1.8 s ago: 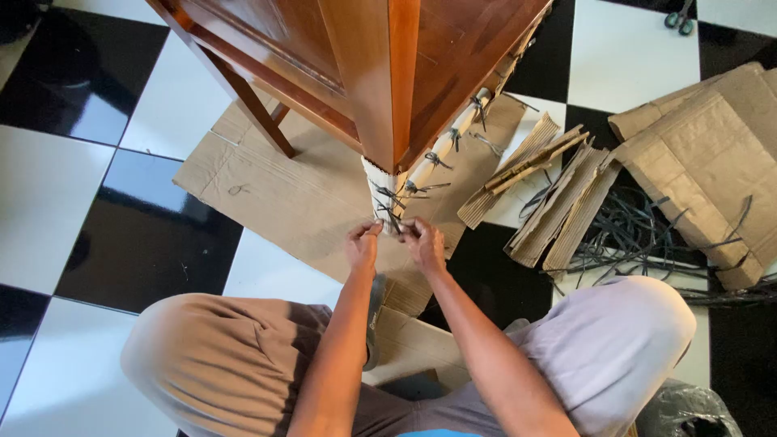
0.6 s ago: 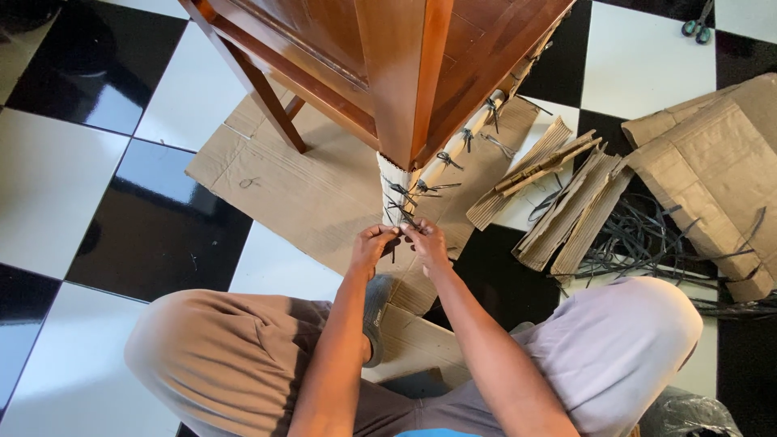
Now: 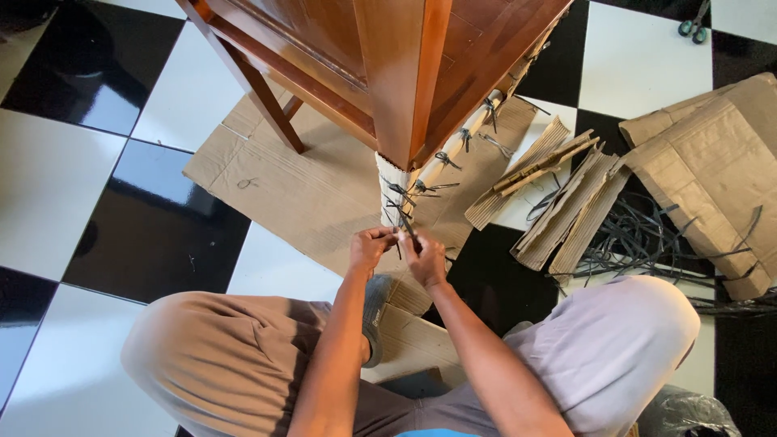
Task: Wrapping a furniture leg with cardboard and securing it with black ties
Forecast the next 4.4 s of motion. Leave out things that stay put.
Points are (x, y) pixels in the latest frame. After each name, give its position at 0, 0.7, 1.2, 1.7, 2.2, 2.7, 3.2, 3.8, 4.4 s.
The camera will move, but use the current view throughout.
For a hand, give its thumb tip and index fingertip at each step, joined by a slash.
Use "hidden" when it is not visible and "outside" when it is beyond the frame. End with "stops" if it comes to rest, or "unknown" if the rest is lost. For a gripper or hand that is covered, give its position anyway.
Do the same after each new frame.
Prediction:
black plastic tie: (399, 232) (389, 231) (393, 231) (386, 227) (389, 223) (392, 219) (393, 221) (397, 215) (401, 227)
left hand: (399, 236)/(395, 230) (396, 237)/(395, 232) (396, 242)/(390, 230) (385, 227)/(382, 230) (383, 221)/(388, 222) (387, 219)/(387, 218) (392, 229)/(391, 224) (380, 218)/(381, 217) (398, 231)/(392, 234)
right hand: (402, 235)/(409, 249) (391, 230)/(391, 224) (398, 229)/(396, 224) (395, 234)/(389, 226) (395, 228)/(395, 226) (399, 227)/(392, 220) (403, 229)/(397, 221) (416, 223)/(413, 221) (410, 233)/(410, 231)

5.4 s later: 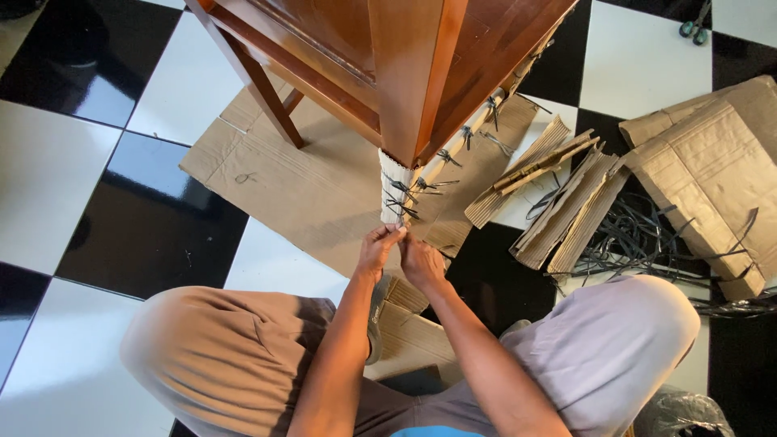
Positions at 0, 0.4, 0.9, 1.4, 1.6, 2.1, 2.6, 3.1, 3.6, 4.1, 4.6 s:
left hand: (406, 230)/(403, 232) (405, 235)/(404, 231) (400, 239)/(403, 231) (391, 226)/(390, 224) (394, 220)/(393, 220) (394, 219)/(395, 223) (395, 220)/(400, 225) (396, 221)/(400, 225) (395, 221)/(395, 226) (394, 228)/(395, 221) (386, 221)/(390, 220)
right hand: (403, 245)/(409, 249) (416, 232)/(413, 224) (408, 224)/(412, 221) (404, 226)/(397, 221) (403, 224)/(401, 222) (402, 225)/(402, 225) (404, 224)/(402, 223) (402, 223)/(398, 221) (400, 230)/(399, 219) (404, 227)/(400, 221) (404, 224)/(403, 220)

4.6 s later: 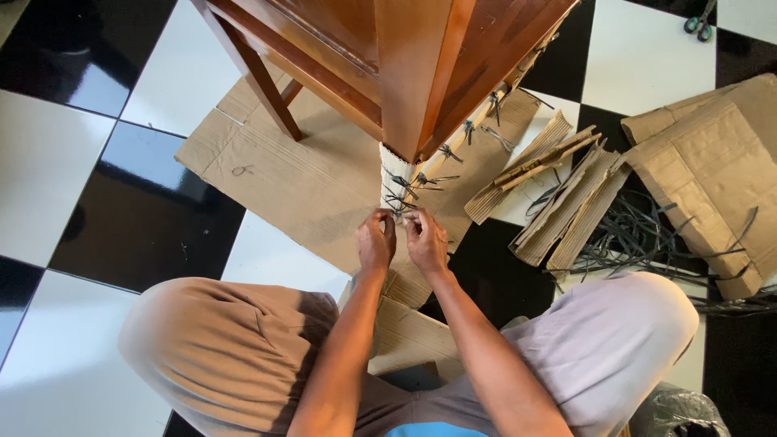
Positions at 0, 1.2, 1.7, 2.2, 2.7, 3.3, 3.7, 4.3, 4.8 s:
black plastic tie: hidden hidden hidden (563, 295) (549, 289) (492, 290) (492, 286) (501, 267) (459, 268)
left hand: (387, 218)/(392, 217) (408, 249)/(405, 251) (461, 282)/(458, 283) (478, 297)/(477, 297) (475, 293)/(475, 294) (491, 283)/(487, 284) (488, 287)/(484, 285) (487, 271)/(486, 277) (455, 260)/(447, 266)
right hand: (406, 221)/(405, 218) (415, 251)/(415, 247) (491, 280)/(493, 276) (535, 290)/(549, 278) (528, 284)/(534, 274) (486, 296)/(485, 287) (521, 301)/(536, 291) (470, 301)/(466, 299) (470, 265)/(468, 265)

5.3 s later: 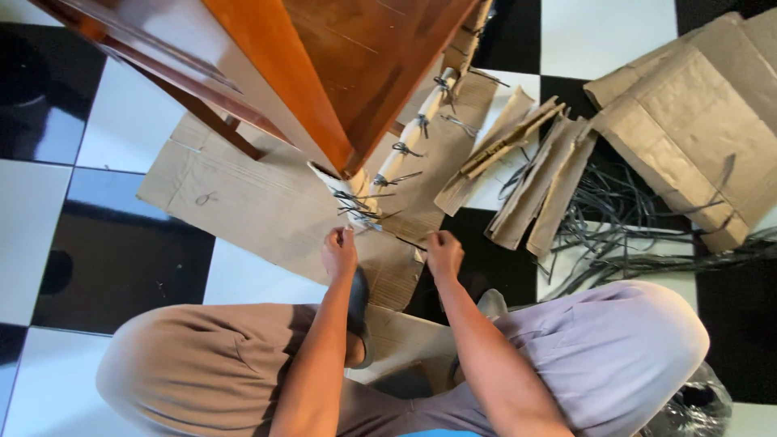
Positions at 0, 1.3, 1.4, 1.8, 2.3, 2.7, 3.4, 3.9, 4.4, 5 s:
black plastic tie: (401, 239) (359, 236) (359, 236) (360, 228) (365, 238) (371, 238) (366, 234) stops
left hand: (348, 230)/(348, 234) (344, 224)/(342, 221) (345, 220)/(347, 217) (347, 229)/(342, 231) (364, 229)/(360, 236) (370, 233)/(367, 236) (371, 238)/(366, 233) (362, 227)/(362, 234) (336, 217)/(356, 225) (355, 226)/(362, 225)
right hand: (433, 236)/(430, 237) (368, 234)/(367, 228) (372, 230)/(368, 227) (378, 235)/(382, 234) (365, 253)/(366, 258) (386, 244)/(381, 237) (371, 224)/(369, 221) (363, 230)/(360, 228) (369, 230)/(371, 228) (370, 233)/(371, 234)

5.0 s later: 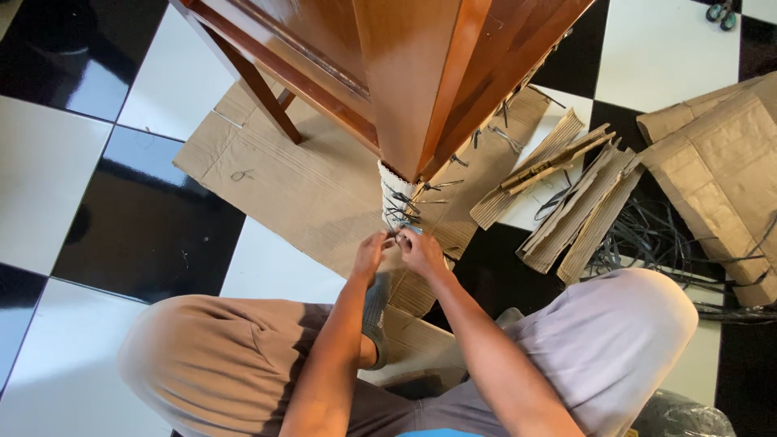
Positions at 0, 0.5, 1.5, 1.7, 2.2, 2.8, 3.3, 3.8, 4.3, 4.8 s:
left hand: (385, 230)/(390, 230) (383, 237)/(382, 238) (394, 240)/(393, 242) (396, 243)/(394, 243) (400, 249)/(396, 241) (390, 233)/(392, 240) stops

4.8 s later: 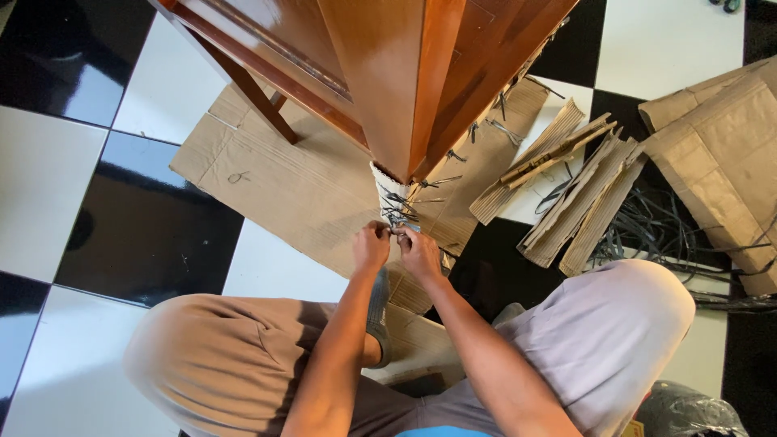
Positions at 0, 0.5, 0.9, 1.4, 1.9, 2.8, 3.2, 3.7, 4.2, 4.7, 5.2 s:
wooden chair: (380, 73) (380, 73) (380, 73) (380, 73) (380, 73) (310, 22) (309, 11) outside (245, 12) (252, 28) (266, 14)
large flat cardboard sheet: (319, 189) (319, 189) (319, 189) (319, 189) (319, 189) (319, 189) (317, 176) (333, 168) (340, 180) (358, 188) (372, 174)
left hand: (389, 231)/(388, 232) (379, 220)/(380, 221) (375, 216)/(376, 214) (357, 172)/(359, 167) (335, 156)/(339, 149) outside outside outside (166, 78)/(142, 85) (246, 128)/(205, 140) (266, 130)/(237, 125)
right hand: (402, 240)/(393, 233) (417, 237)/(420, 232) (427, 239)/(425, 237) (431, 190)/(430, 188) (385, 169)/(429, 130) (376, 180)/(430, 142) (389, 150)/(440, 111) (423, 80)/(455, 29) (462, 44)/(458, 34) (474, 50)/(488, 42) (451, 66)/(473, 16)

